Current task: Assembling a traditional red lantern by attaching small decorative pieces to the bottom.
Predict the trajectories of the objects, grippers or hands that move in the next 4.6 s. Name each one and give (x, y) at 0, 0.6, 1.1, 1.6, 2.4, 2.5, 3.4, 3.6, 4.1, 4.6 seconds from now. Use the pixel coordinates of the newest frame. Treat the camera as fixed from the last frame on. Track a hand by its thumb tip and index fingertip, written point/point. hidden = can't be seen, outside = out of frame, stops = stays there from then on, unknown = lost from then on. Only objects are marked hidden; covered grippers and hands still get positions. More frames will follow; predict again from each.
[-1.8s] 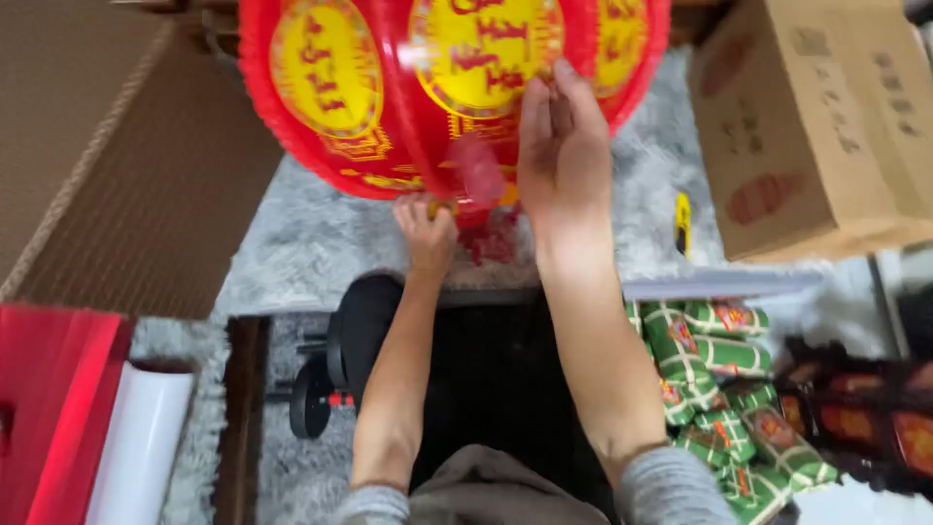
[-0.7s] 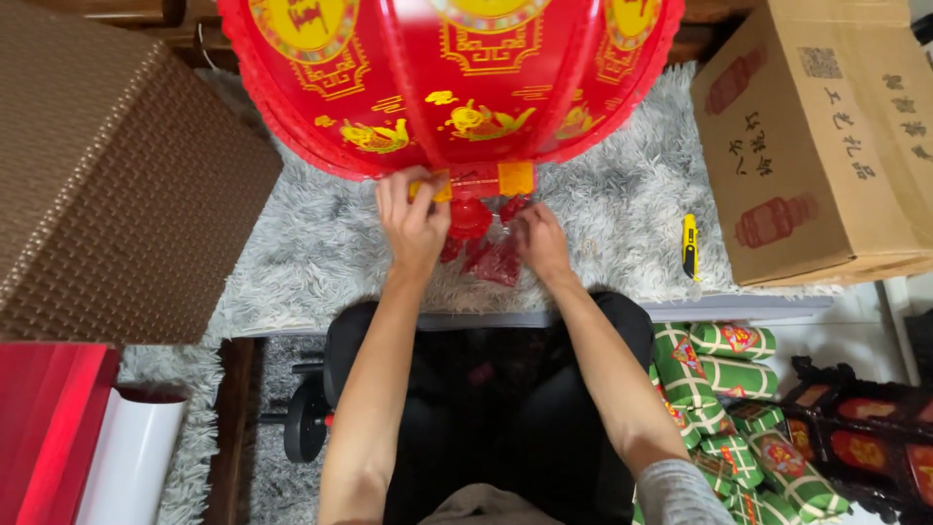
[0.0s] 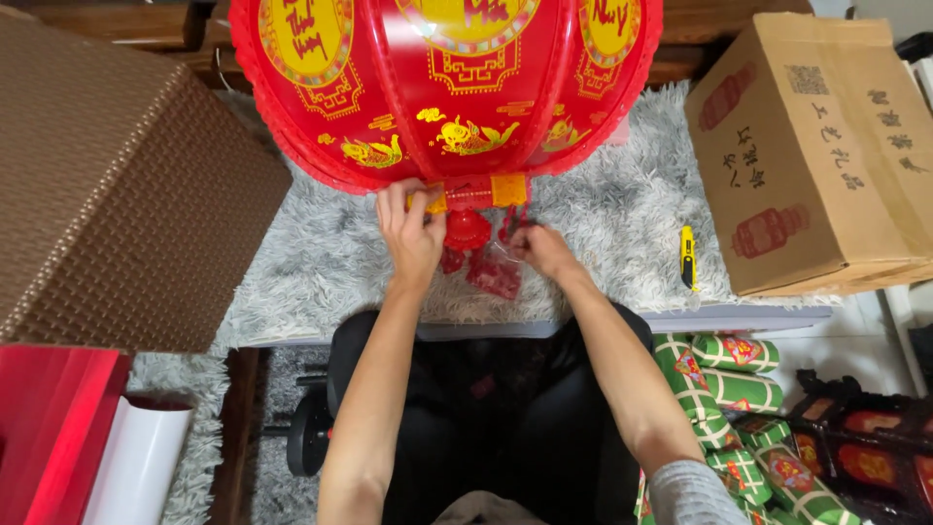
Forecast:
left hand: (433, 201)/(437, 200) (433, 197)/(440, 200) (435, 201)/(440, 203) (438, 208)/(443, 201) (466, 234)/(469, 222) (457, 238)/(469, 227) (478, 246)/(469, 240) (483, 249)/(470, 243) (470, 227)/(461, 207) (467, 213)/(459, 199)
right hand: (511, 254)/(509, 247) (509, 266)/(512, 261) (508, 273)/(505, 269) (541, 232)/(535, 224) (495, 232)/(486, 215) (491, 232)/(484, 216) (474, 239)/(468, 224) (476, 242)/(470, 254) (489, 224)/(492, 217) (481, 203)/(483, 200)

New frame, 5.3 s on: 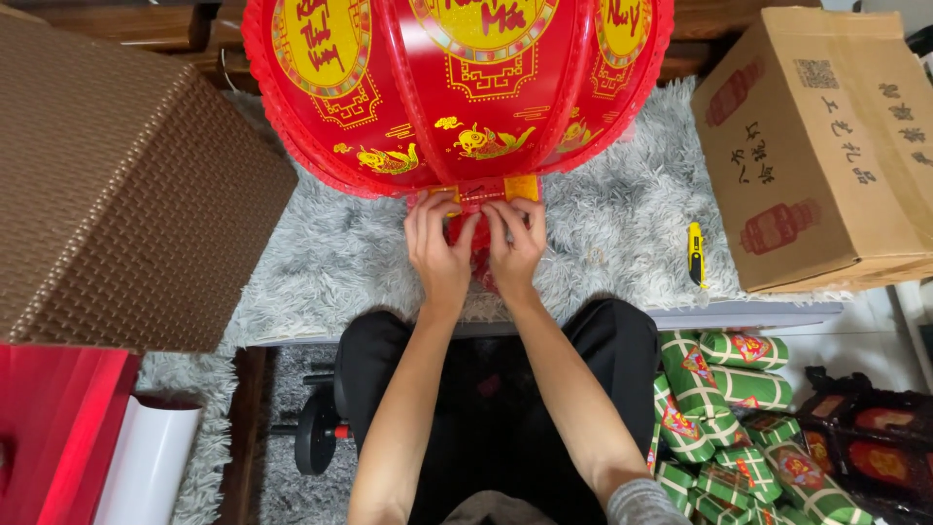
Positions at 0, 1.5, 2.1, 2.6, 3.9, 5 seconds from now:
large red lantern with gold decorations: (458, 73) (460, 74) (455, 85) (453, 76) (471, 44) (471, 59)
translucent pink plastic piece: (493, 389) (493, 389) (493, 389) hidden hidden (498, 197)
yellow plastic piece: (442, 197) (443, 206) (445, 208) (441, 201) (449, 193) (461, 208)
left hand: (478, 212)/(461, 205) (486, 210)/(469, 203) (491, 213)/(472, 204) (490, 210)/(470, 197) (481, 202)/(466, 187) (492, 217)/(474, 190)
right hand: (488, 205)/(490, 200) (485, 212)/(484, 221) (494, 223)/(487, 224) (479, 396)/(479, 393) (462, 377)/(460, 370) (510, 213)/(517, 194)

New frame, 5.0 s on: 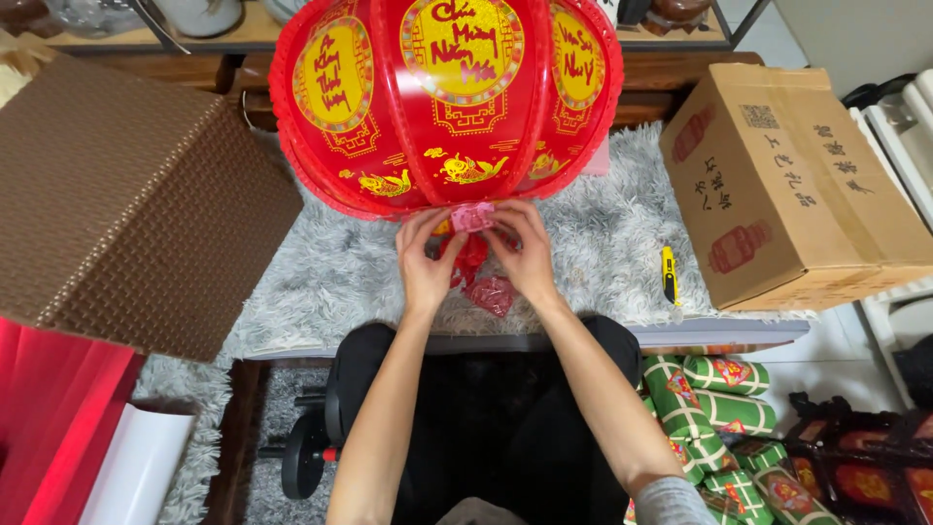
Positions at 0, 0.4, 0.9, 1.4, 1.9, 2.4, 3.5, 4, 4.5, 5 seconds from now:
large red lantern with gold decorations: (446, 99) (449, 100) (447, 98) (445, 98) (446, 101) (448, 101) (428, 69) stops
translucent pink plastic piece: (472, 217) (470, 215) (466, 216) (463, 218) (464, 218) (470, 215) (446, 161) (443, 160) (451, 167) (455, 166)
left hand: (467, 234)/(450, 210) (478, 238)/(463, 235) (470, 245)/(444, 210) (453, 235)/(442, 209) (450, 231)/(451, 217) (456, 228)/(463, 221) (431, 172)/(437, 161) (427, 169)/(433, 160) (433, 183)/(452, 168) (437, 177)/(456, 165)
right hand: (482, 231)/(487, 213) (481, 234)/(488, 210) (481, 241)/(472, 229) (478, 232)/(472, 219) (474, 228)/(476, 211) (475, 232)/(473, 215) (464, 169)/(457, 159) (466, 170)/(453, 159) (474, 187)/(455, 167) (472, 181)/(454, 167)

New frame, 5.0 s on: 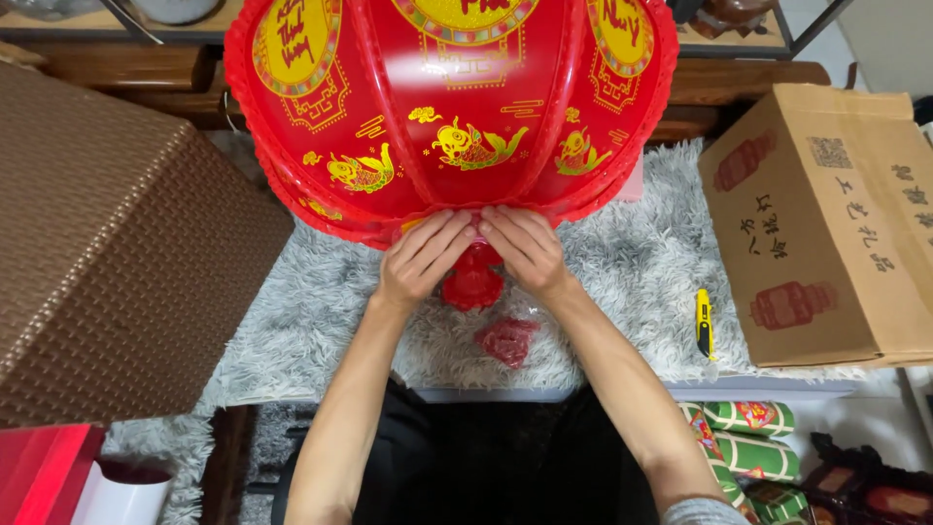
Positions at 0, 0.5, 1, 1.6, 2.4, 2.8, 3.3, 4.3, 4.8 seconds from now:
large red lantern with gold decorations: (450, 105) (450, 111) (447, 104) (454, 102) (454, 103) (456, 111) (472, 99) (521, 89) (518, 79)
yellow plastic piece: hidden hidden hidden hidden hidden hidden (447, 233) (542, 199) (530, 184)
left hand: (455, 246)/(478, 228) (456, 253)/(479, 230) (451, 235)/(461, 230) (449, 242)/(463, 235) (447, 247)/(455, 236) (448, 244)/(451, 239) (427, 246)/(430, 231) (540, 206)/(543, 198) (527, 191)/(502, 193)
right hand: (498, 247)/(475, 226) (505, 252)/(479, 229) (493, 260)/(460, 231) (506, 248)/(482, 230) (507, 236)/(512, 224) (497, 242)/(494, 238) (517, 228)/(516, 217) (558, 207)/(564, 191) (555, 194)/(559, 183)

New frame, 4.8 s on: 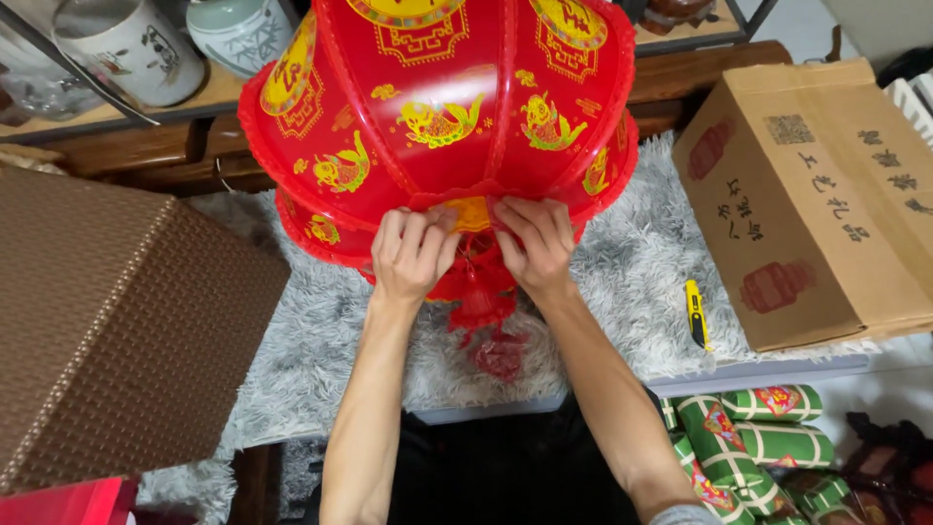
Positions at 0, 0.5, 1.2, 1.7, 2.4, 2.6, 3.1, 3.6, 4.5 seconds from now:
large red lantern with gold decorations: (437, 124) (444, 125) (435, 140) (414, 148) (443, 135) (447, 136) (447, 137) (440, 137) (433, 133)
yellow plastic piece: (466, 214) (469, 216) (412, 237) (400, 242) (444, 235) (444, 237) (409, 234) (376, 231) (557, 206)
left hand: (461, 223)/(442, 227) (462, 229)/(449, 220) (422, 262)/(417, 244) (420, 259)/(418, 247) (469, 253)/(480, 213) (470, 260)/(481, 219) (427, 189)/(439, 134) (358, 235)/(369, 218) (420, 244)/(415, 215)
right hand: (494, 220)/(495, 209) (497, 218)/(495, 207) (444, 252)/(444, 240) (442, 252)/(439, 239) (480, 248)/(483, 237) (486, 247)/(487, 238) (486, 266)/(481, 254) (486, 231)/(485, 216) (579, 213)/(582, 198)

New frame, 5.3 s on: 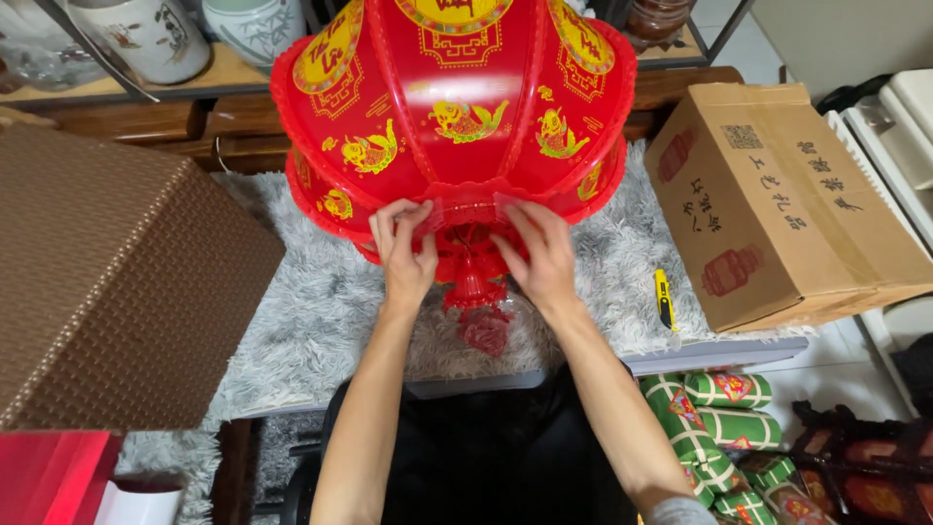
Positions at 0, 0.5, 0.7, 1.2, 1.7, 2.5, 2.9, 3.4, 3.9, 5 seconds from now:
large red lantern with gold decorations: (455, 117) (451, 121) (493, 118) (437, 131) (435, 126) (444, 123) (442, 125) stops
yellow plastic piece: (541, 246) (534, 289) stops
left hand: (424, 227)/(430, 206) (422, 229)/(432, 209) (444, 215)/(463, 200) (440, 234)/(453, 216) (438, 213)/(444, 187) (439, 218)/(444, 196) stops
right hand: (496, 231)/(508, 208) (511, 219)/(499, 208) (536, 228)/(527, 215) (543, 254)/(556, 239) (506, 307)/(500, 305) (500, 319)/(506, 310) (538, 305)/(523, 293) (514, 221)/(504, 208) (502, 213)/(509, 207) (496, 217)/(496, 204)

